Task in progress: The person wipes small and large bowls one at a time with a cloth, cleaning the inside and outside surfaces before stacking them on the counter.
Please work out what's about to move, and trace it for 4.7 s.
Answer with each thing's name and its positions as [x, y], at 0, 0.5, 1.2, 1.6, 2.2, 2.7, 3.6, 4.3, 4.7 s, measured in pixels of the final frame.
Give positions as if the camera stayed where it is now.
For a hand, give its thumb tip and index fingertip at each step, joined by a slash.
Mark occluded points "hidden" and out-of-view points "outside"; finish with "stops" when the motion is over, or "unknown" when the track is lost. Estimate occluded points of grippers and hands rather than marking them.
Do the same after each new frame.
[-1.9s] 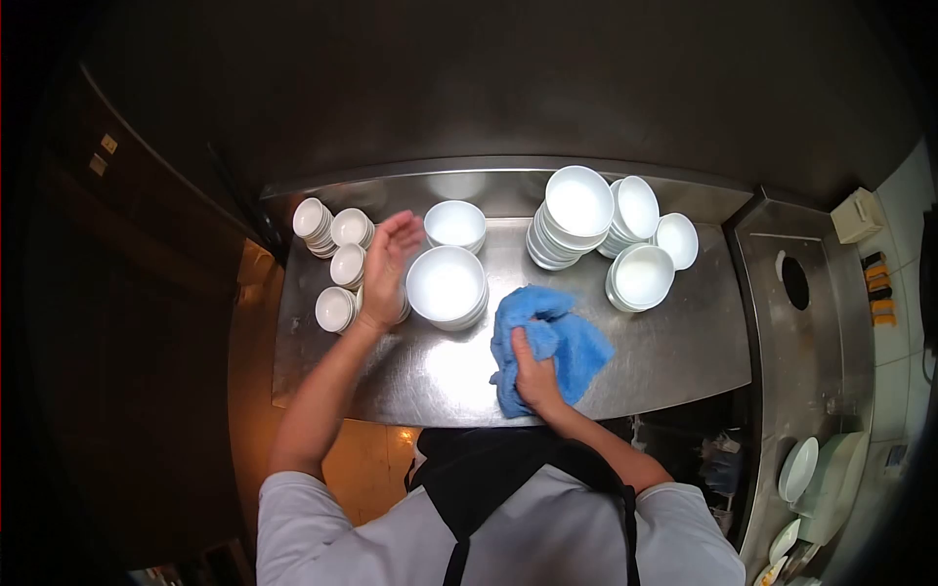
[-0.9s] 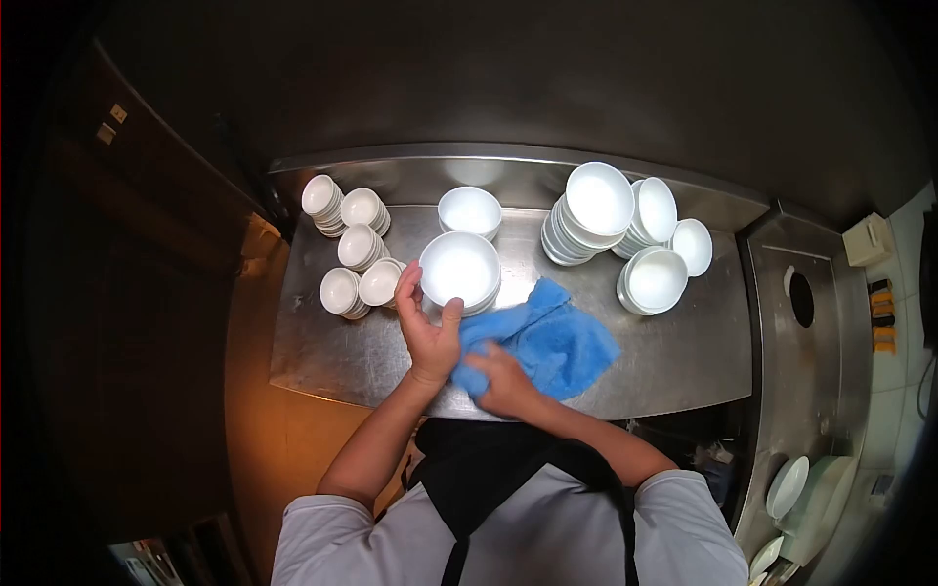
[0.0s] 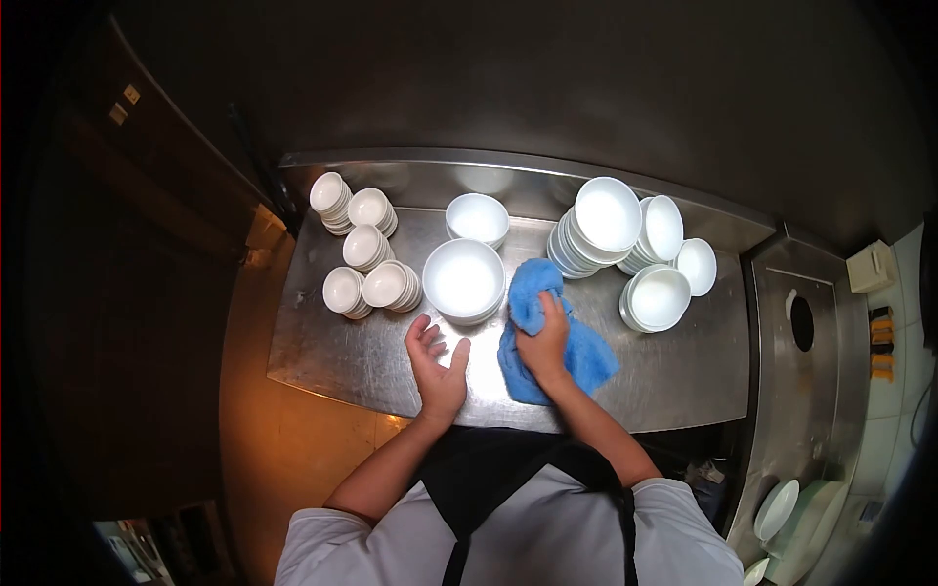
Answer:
blue cloth: [554, 337] [552, 332] [528, 288] [515, 274] [533, 304] [585, 329] [573, 320] [555, 338] [514, 334]
stack of large white bowls: [463, 283] [463, 283] [461, 276] [456, 270] [438, 225] stops
large white bowl: [476, 218] [476, 218] [476, 218] [483, 241] [494, 278] [493, 286] [521, 301] [510, 310] [514, 312]
left hand: [466, 344]/[423, 317] [476, 346]/[435, 317] [474, 315]/[480, 306] [452, 305]/[476, 298] [436, 251]/[460, 251] [500, 324]/[501, 312] [538, 340]/[540, 334] [492, 297]/[526, 283] [485, 295]/[528, 295]
right hand: [509, 313]/[533, 296] [501, 325]/[524, 301] [513, 271]/[513, 235] [516, 256]/[506, 244] [527, 315]/[524, 299] [616, 316]/[623, 294] [517, 355]/[534, 325] [500, 383]/[499, 360] [508, 388]/[500, 348]

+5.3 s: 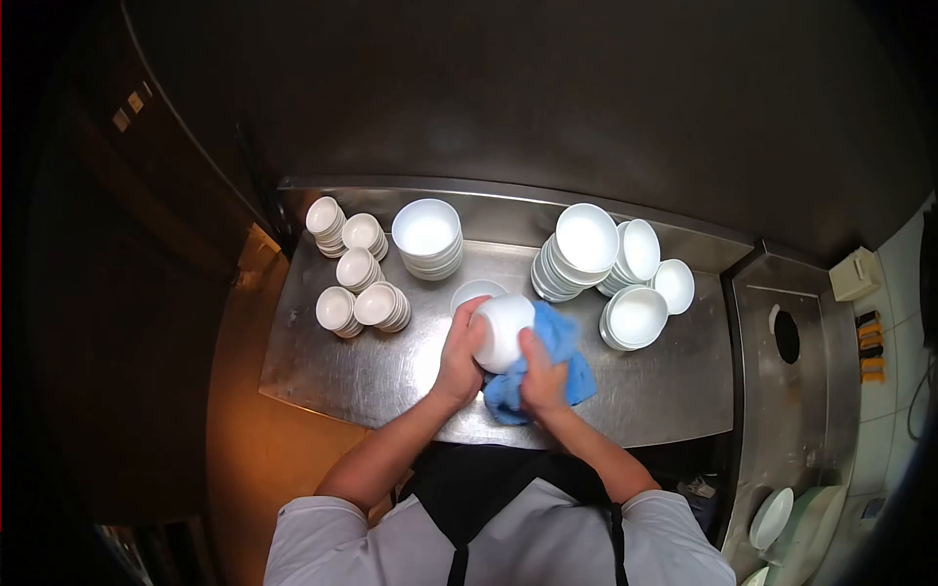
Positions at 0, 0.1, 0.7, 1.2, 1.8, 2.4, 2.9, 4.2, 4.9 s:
blue cloth: [548, 360] [555, 359] [543, 325] [539, 342] [567, 356] [554, 359] [555, 360] [566, 361] [512, 344]
large white bowl: [503, 331] [513, 331] [499, 331] [433, 223] [425, 223] stops
large white bowl: [475, 293] [475, 293] [475, 293] [475, 293] [475, 293] [490, 309] [496, 315] [527, 343] [503, 360]
left hand: [472, 314]/[493, 303] [476, 306]/[506, 303] [514, 368]/[514, 360] [451, 266]/[460, 253] [489, 335]/[490, 321] [479, 341]/[484, 344] [482, 351]/[480, 348] [486, 346]/[491, 316] [464, 324]/[505, 326]
right hand: [521, 334]/[519, 320] [550, 314]/[542, 308] [519, 323]/[526, 299] [572, 296]/[533, 302] [613, 320]/[579, 320] [588, 327]/[556, 328] [588, 329]/[556, 330] [559, 304]/[543, 299] [482, 410]/[478, 375]

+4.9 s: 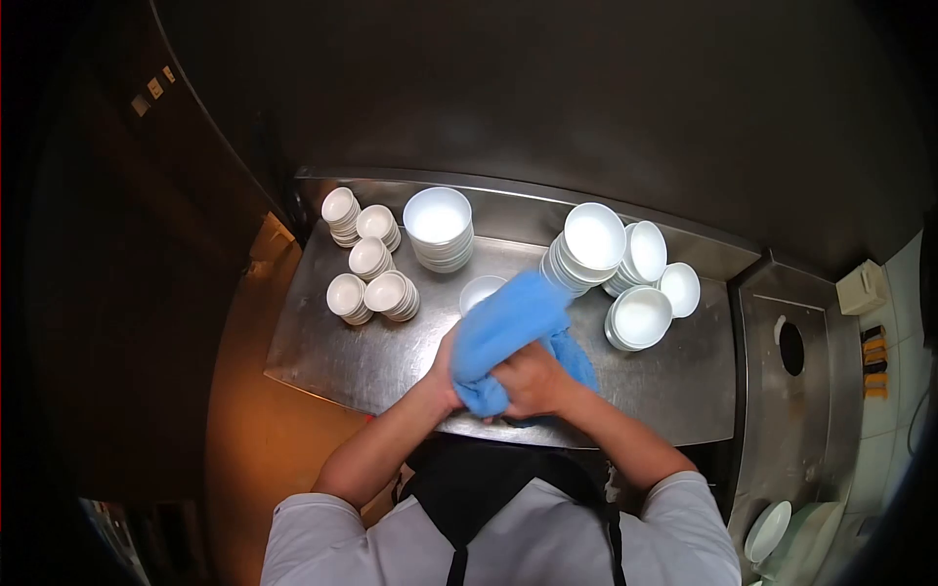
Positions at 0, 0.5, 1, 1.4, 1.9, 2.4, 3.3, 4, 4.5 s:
blue cloth: [516, 334] [549, 365] [556, 349] [578, 333] [566, 357] [564, 358] [543, 345] [541, 361] [534, 349]
large white bowl: [506, 345] [493, 356] [522, 354] [527, 357] [436, 207] stops
large white bowl: [481, 294] [481, 294] [481, 294] [481, 294] [481, 294] [481, 294] [494, 315] [487, 334] [479, 359]
left hand: [471, 314]/[510, 318] [496, 353]/[487, 321] [513, 352]/[522, 330] [533, 374]/[516, 336] [454, 238]/[455, 227] [487, 299]/[487, 275] [512, 346]/[517, 332] [482, 321]/[505, 311] [479, 329]/[505, 333]
right hand: [483, 397]/[482, 363] [500, 374]/[487, 364] [563, 319]/[544, 327] [616, 309]/[593, 311] [623, 329]/[594, 325] [624, 338]/[588, 329] [497, 351]/[509, 324] [482, 380]/[482, 360] [484, 403]/[477, 367]

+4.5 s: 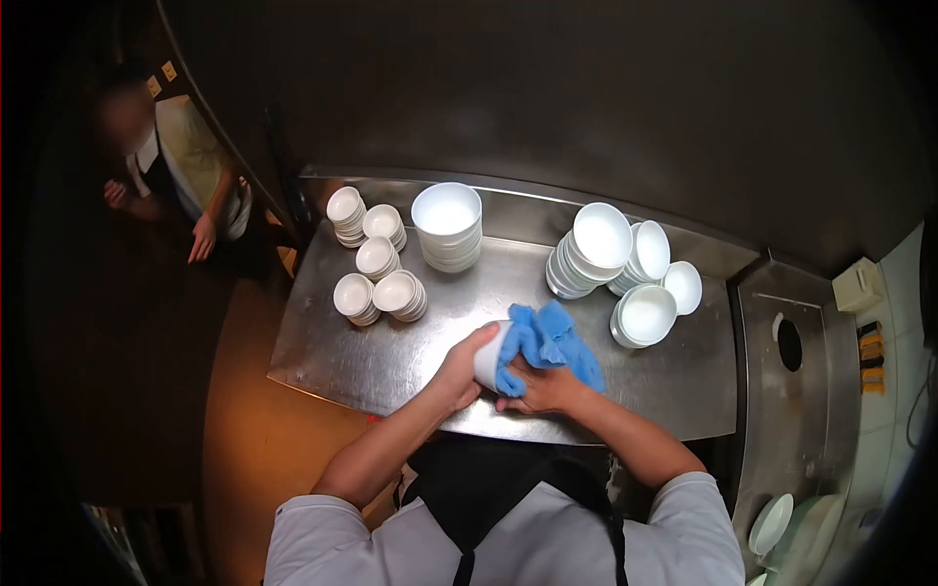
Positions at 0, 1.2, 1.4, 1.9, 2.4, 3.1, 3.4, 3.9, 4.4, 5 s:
blue cloth: [545, 346] [566, 352] [561, 327] [542, 362] [557, 360] [564, 360] [564, 355] [575, 366] [609, 334] [554, 319]
large white bowl: [492, 356] [522, 339] [527, 348] [446, 193] [445, 199] stops
large white bowl: [601, 236] [601, 236] [601, 236] [601, 236] [601, 236] [601, 236] [601, 236] [607, 234] [587, 285] [553, 361]
left hand: [492, 326]/[517, 330] [519, 349]/[530, 342] [535, 374]/[542, 364] [464, 231]/[469, 221] [464, 226]/[467, 211] [479, 222]/[472, 194] [573, 277]/[589, 257] [579, 231]/[585, 239] [549, 355]/[552, 352] [545, 386]/[545, 378]
right hand: [496, 401]/[489, 365] [545, 376]/[557, 355] [558, 335]/[564, 317] [566, 336]/[545, 331] [592, 339]/[567, 336] [590, 349]/[579, 338] [578, 345]/[566, 334] [577, 363]/[565, 353] [562, 356]/[596, 326] [559, 302]/[548, 298]

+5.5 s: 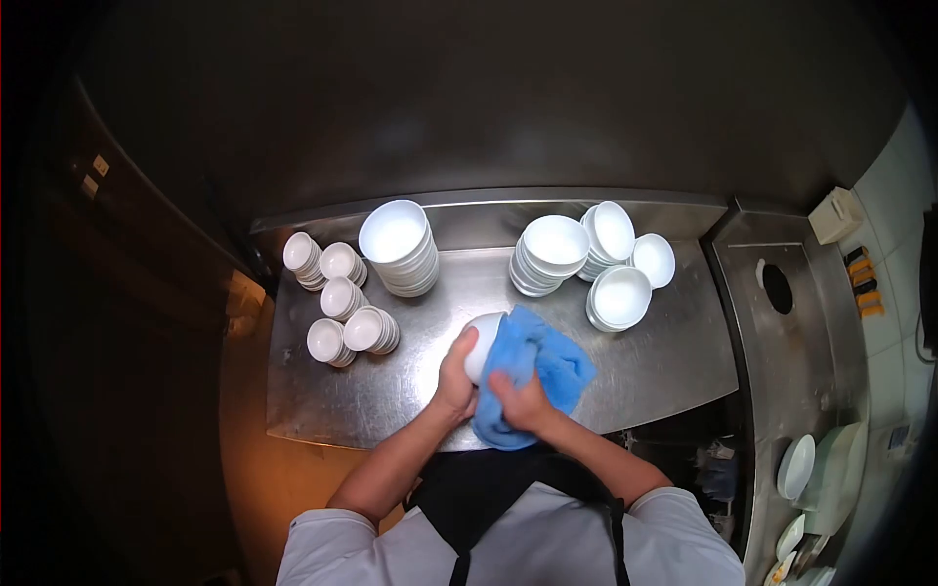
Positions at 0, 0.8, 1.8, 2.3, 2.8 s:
blue cloth: [531, 369] [529, 368] [554, 365] stops
large white bowl: [484, 347] [473, 362] [488, 305] [493, 260] [493, 260]
large white bowl: [554, 242] [554, 242] [554, 242] [554, 242] [539, 227]
left hand: [471, 331]/[496, 320] [472, 358]/[467, 325] [499, 337]/[492, 328] [555, 269]/[550, 238] [543, 248]/[549, 245]
right hand: [488, 377]/[486, 358] [481, 384]/[472, 371] [596, 346]/[589, 342] [587, 353]/[579, 349] [572, 355]/[564, 350]

